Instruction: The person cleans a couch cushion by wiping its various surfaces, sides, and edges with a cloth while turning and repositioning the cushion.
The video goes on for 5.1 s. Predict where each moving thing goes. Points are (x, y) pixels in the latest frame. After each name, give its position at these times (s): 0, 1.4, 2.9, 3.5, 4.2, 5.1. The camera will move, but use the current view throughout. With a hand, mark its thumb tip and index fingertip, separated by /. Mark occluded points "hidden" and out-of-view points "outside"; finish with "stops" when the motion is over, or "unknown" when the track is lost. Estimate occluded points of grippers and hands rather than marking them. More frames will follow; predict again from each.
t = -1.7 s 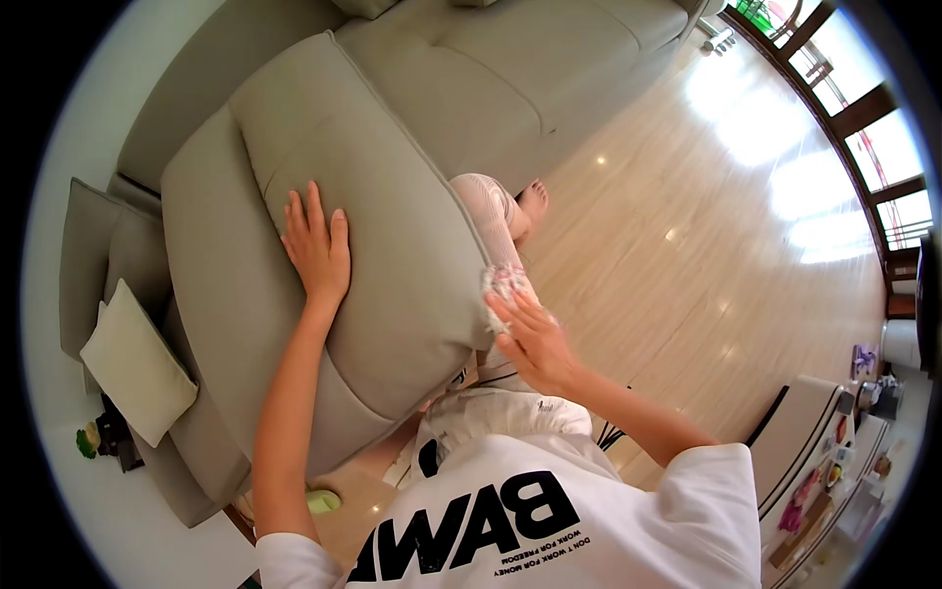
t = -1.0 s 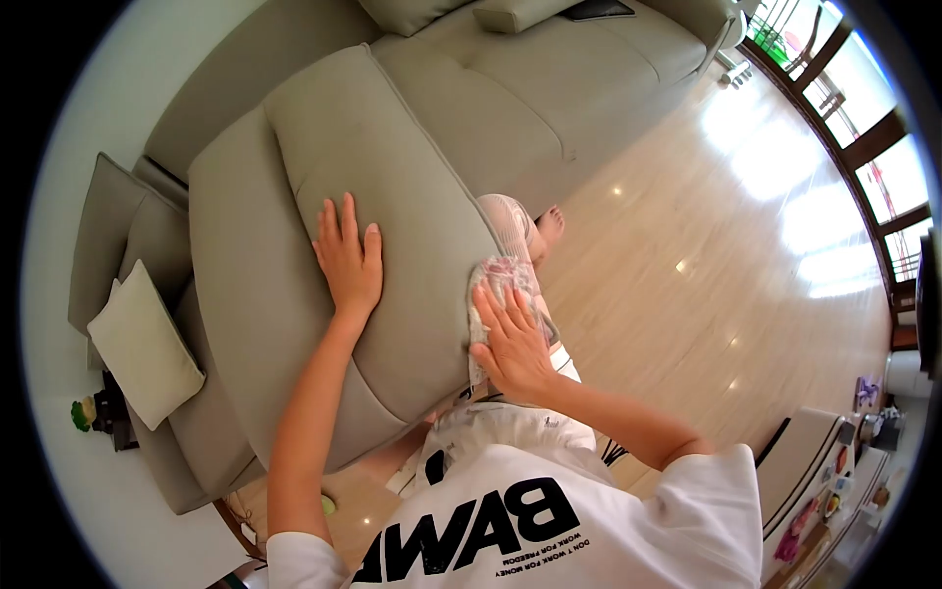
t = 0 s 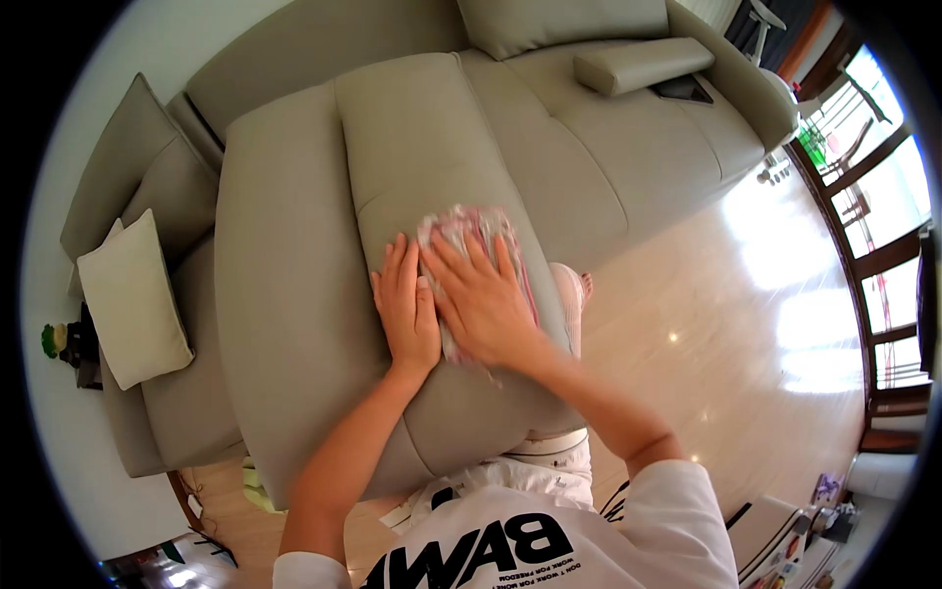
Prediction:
large gray couch cushion: (386, 265) (343, 370) (233, 263) (248, 257) (398, 251) (349, 273)
white cloth with pink trim: (471, 265) (582, 389) (392, 206) (408, 180) (640, 357) (415, 432)
left hand: (422, 279)/(418, 241) (381, 469)/(380, 489) (205, 395)/(199, 411) (204, 396)/(199, 406) (227, 352)/(214, 349) (403, 428)/(389, 402)
right hand: (439, 297)/(432, 249) (565, 356)/(554, 366) (376, 164)/(375, 191) (394, 146)/(394, 155) (635, 320)/(625, 303) (391, 396)/(367, 331)

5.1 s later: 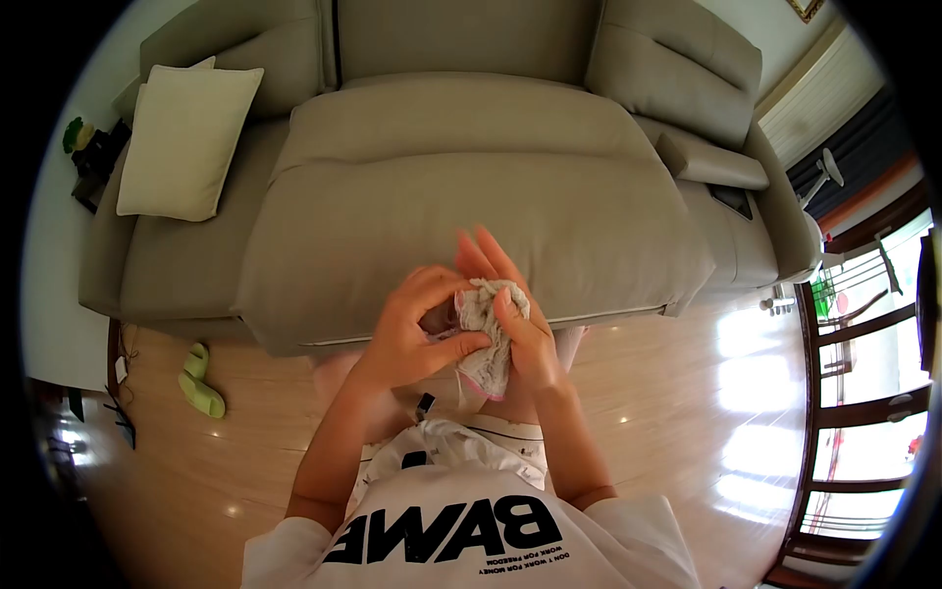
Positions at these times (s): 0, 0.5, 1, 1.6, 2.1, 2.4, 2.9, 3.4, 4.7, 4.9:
large gray couch cushion: (468, 199) (468, 199) (468, 199) (420, 208) (429, 208) (431, 211) (444, 213) (498, 215) (522, 200) (519, 204)
white cloth with pink trim: (487, 333) (520, 308) (464, 277) (542, 282) (385, 272) (577, 277) (461, 278) (503, 282) (672, 258) (613, 262)
left hand: (476, 327)/(476, 299) (464, 310)/(486, 303) (398, 341)/(406, 337) (307, 250)/(306, 213) (297, 254)/(303, 223) (301, 251)/(305, 221) (305, 252)/(307, 219) (437, 237)/(434, 197) (566, 237)/(568, 188) (561, 227)/(569, 191)
right hand: (498, 286)/(483, 236) (577, 312)/(548, 273) (424, 318)/(417, 269) (510, 324)/(504, 284) (363, 330)/(342, 273) (539, 311)/(551, 266) (435, 324)/(418, 278) (447, 312)/(464, 263) (641, 246)/(675, 231) (567, 279)/(598, 236)

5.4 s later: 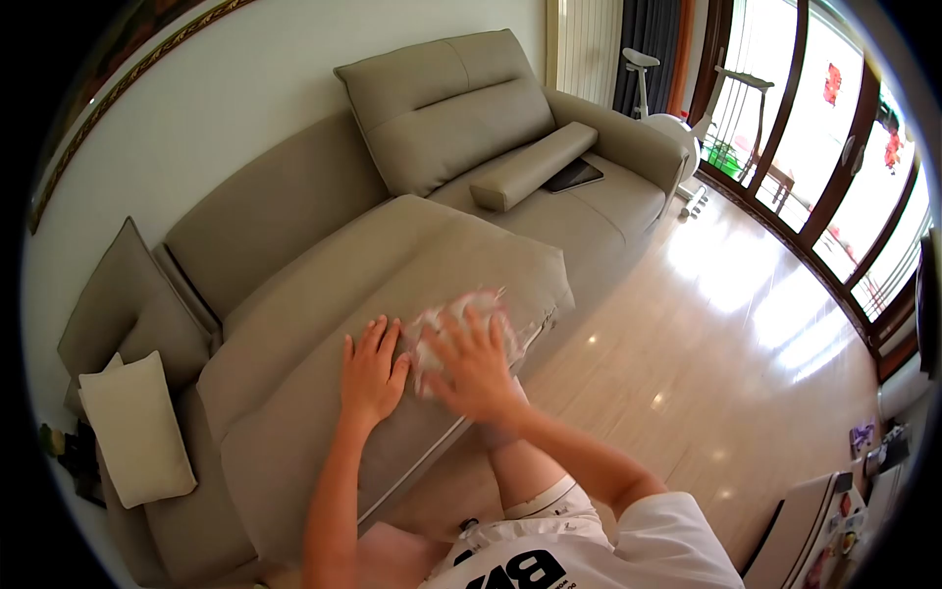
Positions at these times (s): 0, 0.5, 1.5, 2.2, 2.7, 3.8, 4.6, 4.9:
large gray couch cushion: (375, 353) (373, 336) (390, 342) (394, 341) (385, 345) (366, 363) (378, 341) (369, 345)
white cloth with pink trim: (461, 339) (500, 237) (541, 264) (549, 265) (491, 318) (428, 330) (448, 263) (436, 277)
left hand: (402, 356)/(393, 323) (404, 341)/(404, 309) (404, 344)/(401, 311) (407, 341)/(403, 308) (402, 345)/(402, 316) (367, 330)/(374, 311) (477, 268)/(478, 246) (466, 287)/(466, 265)
right hand: (430, 373)/(430, 332) (484, 235)/(491, 231) (521, 263)/(553, 240) (535, 267)/(562, 257) (454, 333)/(470, 288) (399, 368)/(392, 325) (504, 274)/(501, 255) (511, 280)/(503, 260)

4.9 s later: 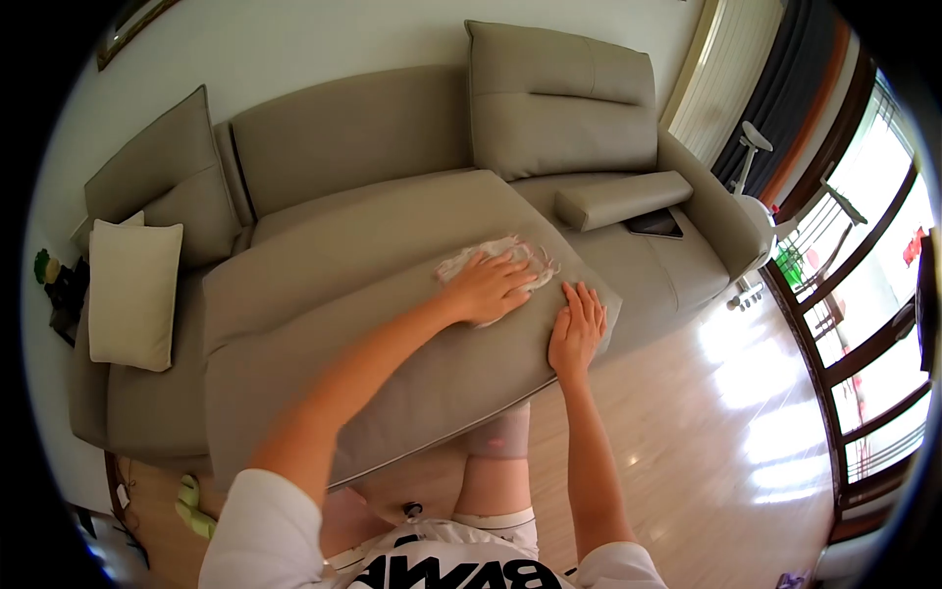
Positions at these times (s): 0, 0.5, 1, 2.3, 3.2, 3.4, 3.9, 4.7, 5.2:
large gray couch cushion: (400, 312) (411, 306) (394, 312) (367, 328) (375, 324) (366, 338) (333, 363) (332, 352) (281, 374)
white cloth with pink trim: (496, 274) (457, 276) (504, 253) (356, 308) (312, 394) (257, 368) (401, 367) (354, 403) (237, 430)
left hand: (522, 298)/(530, 275) (484, 302)/(496, 274) (534, 275)/(537, 255) (387, 316)/(386, 290) (357, 423)/(349, 379) (292, 371)/(279, 337) (445, 394)/(440, 350) (402, 437)/(382, 392) (271, 437)/(237, 417)
right hand: (568, 309)/(568, 286) (565, 307)/(567, 282) (566, 312)/(567, 287) (520, 294)/(519, 282) (573, 269)/(591, 273) (587, 321)/(591, 341) (462, 376)/(476, 344) (513, 311)/(510, 297) (274, 387)/(269, 350)

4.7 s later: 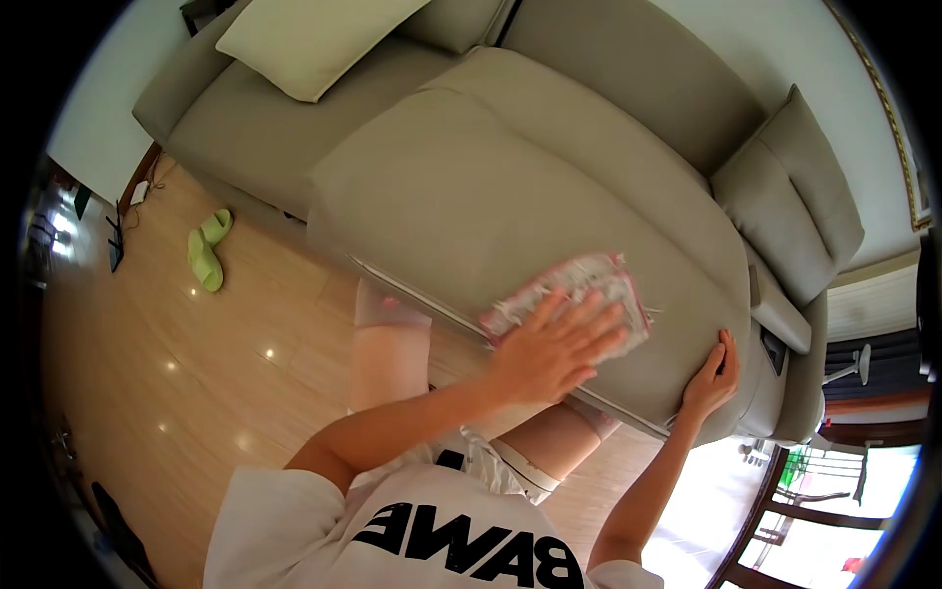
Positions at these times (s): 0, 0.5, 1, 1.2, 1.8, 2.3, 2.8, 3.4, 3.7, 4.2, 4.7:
large gray couch cushion: (537, 228) (526, 222) (519, 212) (522, 213) (536, 230) (532, 229) (535, 221) (543, 231) (563, 232) (568, 237) (588, 231)
white cloth with pink trim: (571, 309) (411, 234) (328, 230) (318, 220) (362, 298) (379, 200) (422, 146) (372, 272) (384, 216) (401, 297) (419, 177)
left hand: (587, 373)/(620, 328) (455, 274)/(429, 221) (376, 238)/(336, 219) (348, 217)/(317, 202) (367, 318)/(359, 300) (386, 201)/(400, 184) (445, 145)/(444, 118) (366, 340)/(388, 272) (423, 242)/(401, 192) (450, 366)/(436, 301) (469, 181)/(456, 146)
right hand: (723, 346)/(724, 332) (508, 227)/(528, 187) (463, 194)/(486, 153) (463, 197)/(488, 156) (564, 271)/(567, 234) (568, 266)/(568, 234) (564, 269)/(565, 239) (567, 271)/(566, 243) (566, 269)/(567, 242) (567, 277)/(570, 248) (570, 257)/(574, 232)

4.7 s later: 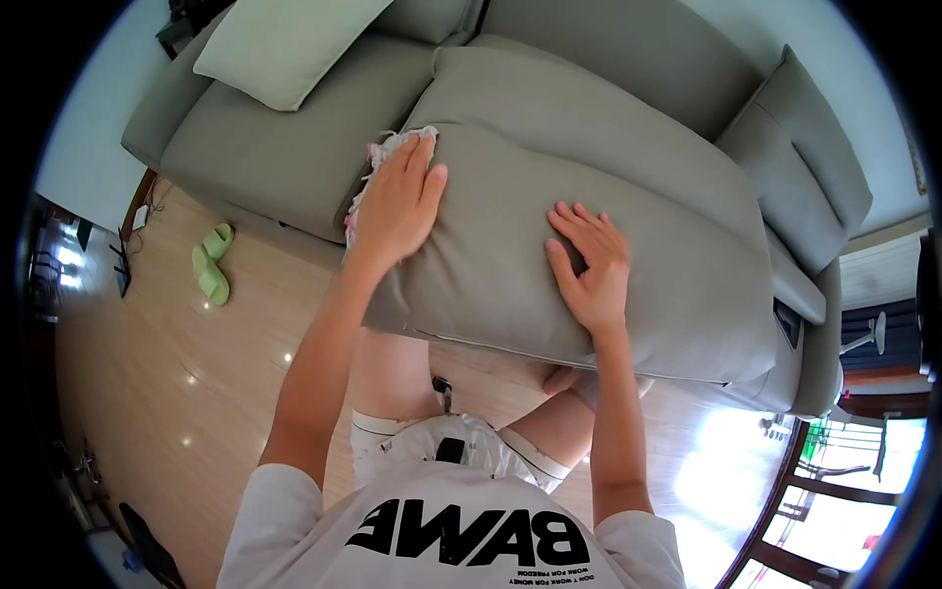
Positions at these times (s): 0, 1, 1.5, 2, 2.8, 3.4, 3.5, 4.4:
large gray couch cushion: (571, 214) (607, 229) (621, 235) (610, 226) (585, 217) (567, 220) (565, 223) (608, 236)
white cloth with pink trim: (391, 177) (457, 200) (511, 147) (458, 166) (423, 139) (385, 205) (371, 241) (466, 196)
left hand: (441, 175)/(427, 140) (499, 253)/(498, 200) (548, 180)/(546, 145) (488, 190)/(496, 152) (432, 150)/(422, 125) (372, 218)/(390, 197) (358, 253)/(377, 232) (464, 222)/(485, 201)
right hand: (555, 243)/(557, 216) (574, 246)/(570, 232) (572, 246)/(567, 235) (568, 203)/(572, 180) (568, 209)/(571, 184) (567, 214)/(570, 188) (569, 221)/(570, 193) (573, 227)/(577, 200)

